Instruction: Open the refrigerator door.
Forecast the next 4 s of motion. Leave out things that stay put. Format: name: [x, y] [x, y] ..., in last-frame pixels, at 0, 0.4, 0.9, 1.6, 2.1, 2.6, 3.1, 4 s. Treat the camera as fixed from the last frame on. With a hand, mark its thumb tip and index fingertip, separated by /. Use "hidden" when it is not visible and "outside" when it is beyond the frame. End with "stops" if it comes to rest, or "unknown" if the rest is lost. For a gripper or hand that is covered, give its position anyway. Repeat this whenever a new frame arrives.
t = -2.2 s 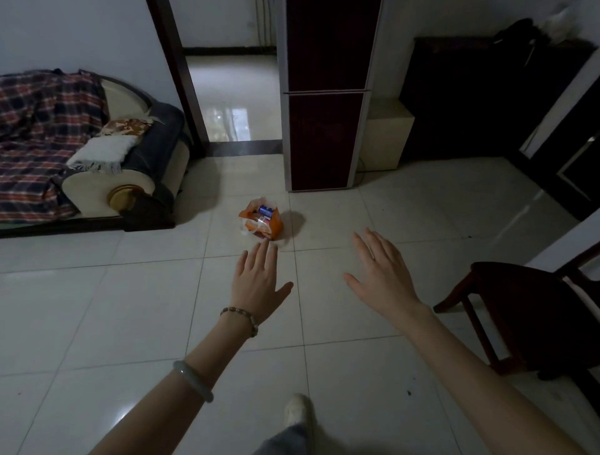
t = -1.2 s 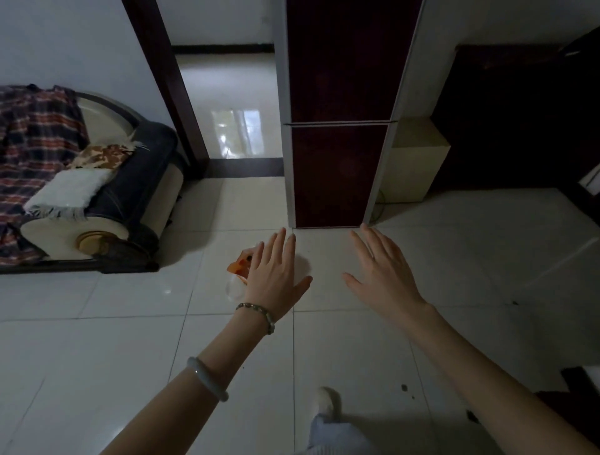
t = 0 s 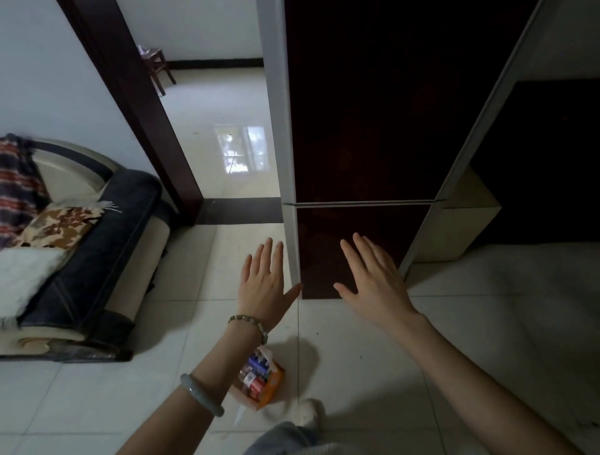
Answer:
dark red upper refrigerator door: [389, 99] [389, 99] [389, 99] [403, 20] [398, 20] [407, 38] [426, 69] [576, 135]
left hand: [302, 278]/[277, 239] [300, 223]/[275, 189] [293, 112]/[261, 79] [294, 98]/[269, 84] [297, 105]/[268, 92] [306, 169]/[290, 114] [350, 238]/[346, 165] [556, 337]/outside
right hand: [337, 289]/[346, 244] [328, 235]/[337, 192] [329, 125]/[335, 73] [324, 108]/[330, 66] [326, 110]/[330, 65] [326, 156]/[329, 107] [382, 218]/[390, 161] outside

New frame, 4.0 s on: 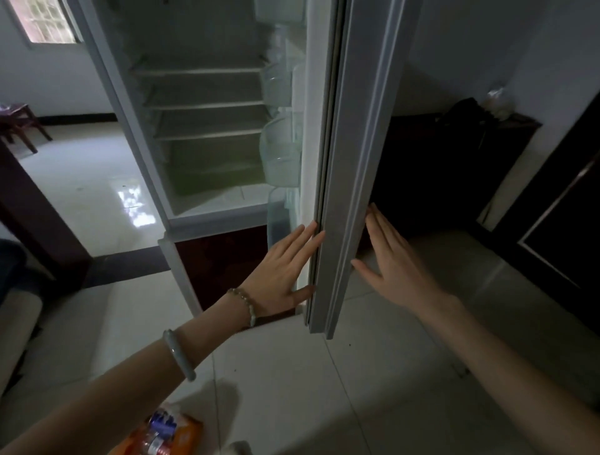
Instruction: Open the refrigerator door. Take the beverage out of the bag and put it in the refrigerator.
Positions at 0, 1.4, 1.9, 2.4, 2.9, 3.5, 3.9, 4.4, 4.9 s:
dark red upper refrigerator door: [328, 150] [382, 104] [389, 94] [398, 89] [400, 90] [400, 90] [400, 90] [400, 90] hidden
left hand: [317, 285]/[322, 230] [373, 186]/[378, 144] [371, 169]/[377, 132] [395, 161]/[403, 125] [400, 160]/[409, 125] [395, 163]/[402, 129] [320, 183]/[318, 148] [156, 265]/[127, 234] [79, 369]/[27, 369]
right hand: [349, 260]/[365, 205] [412, 219]/[433, 175] [416, 177]/[438, 135] [445, 164]/[462, 125] [451, 162]/[465, 122] [436, 169]/[444, 128] [348, 184]/[350, 147] [170, 254]/[158, 220] [112, 329]/[87, 316]

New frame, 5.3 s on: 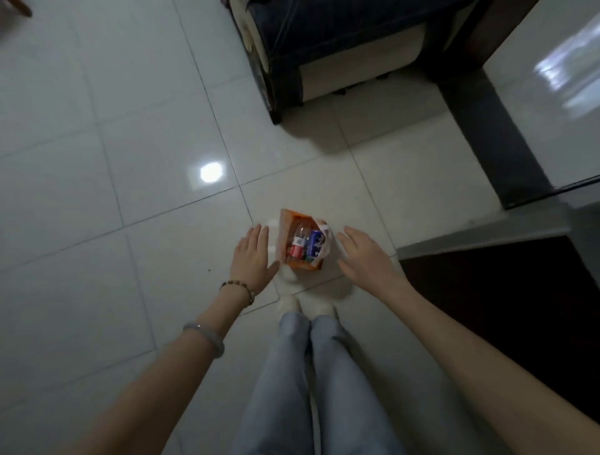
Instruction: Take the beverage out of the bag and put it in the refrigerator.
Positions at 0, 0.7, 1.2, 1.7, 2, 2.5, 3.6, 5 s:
red-capped water bottle: [299, 242] [299, 242] [302, 239] [298, 232] [290, 221] [359, 200] hidden outside
blue Pepsi can: [314, 245] [314, 245] [315, 245] [303, 243] [308, 238] [433, 256] hidden hidden
left hand: [279, 258]/[263, 225] [300, 251]/[294, 231] [305, 248]/[294, 239] [298, 242]/[291, 232] [298, 242]/[283, 228] [354, 238]/[348, 189] unknown
right hand: [345, 268]/[342, 240] [316, 254]/[307, 242] [319, 252]/[306, 245] [307, 256]/[303, 235] [304, 254]/[307, 226] [397, 277]/[451, 230] unknown

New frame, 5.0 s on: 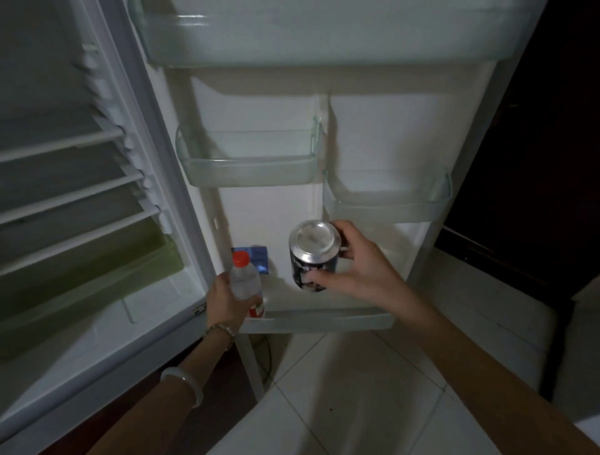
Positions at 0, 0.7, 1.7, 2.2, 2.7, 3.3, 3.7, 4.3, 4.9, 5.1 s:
blue Pepsi can: [314, 255] [372, 146] [357, 171] stops
left hand: [262, 295]/[235, 280] [293, 258]/[270, 228] [291, 275]/[270, 237] [178, 439]/[138, 407] outside outside outside outside outside outside
right hand: [307, 276]/[318, 230] [366, 149]/[384, 120] [323, 247]/[329, 194] [213, 425]/[189, 373] outside outside outside outside outside outside

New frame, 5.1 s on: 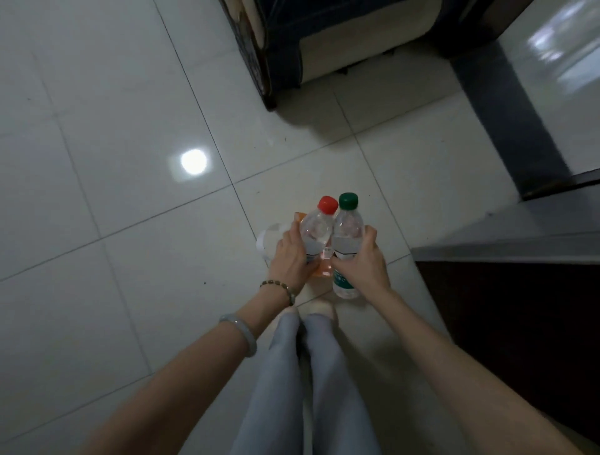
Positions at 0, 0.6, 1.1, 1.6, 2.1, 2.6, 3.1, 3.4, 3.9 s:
red-capped water bottle: [316, 237] [580, 400] hidden hidden hidden hidden outside outside outside
green-capped water bottle: [347, 246] outside hidden hidden hidden hidden hidden hidden hidden
left hand: [326, 255]/[302, 226] outside unknown
right hand: [324, 258]/[357, 234] outside unknown

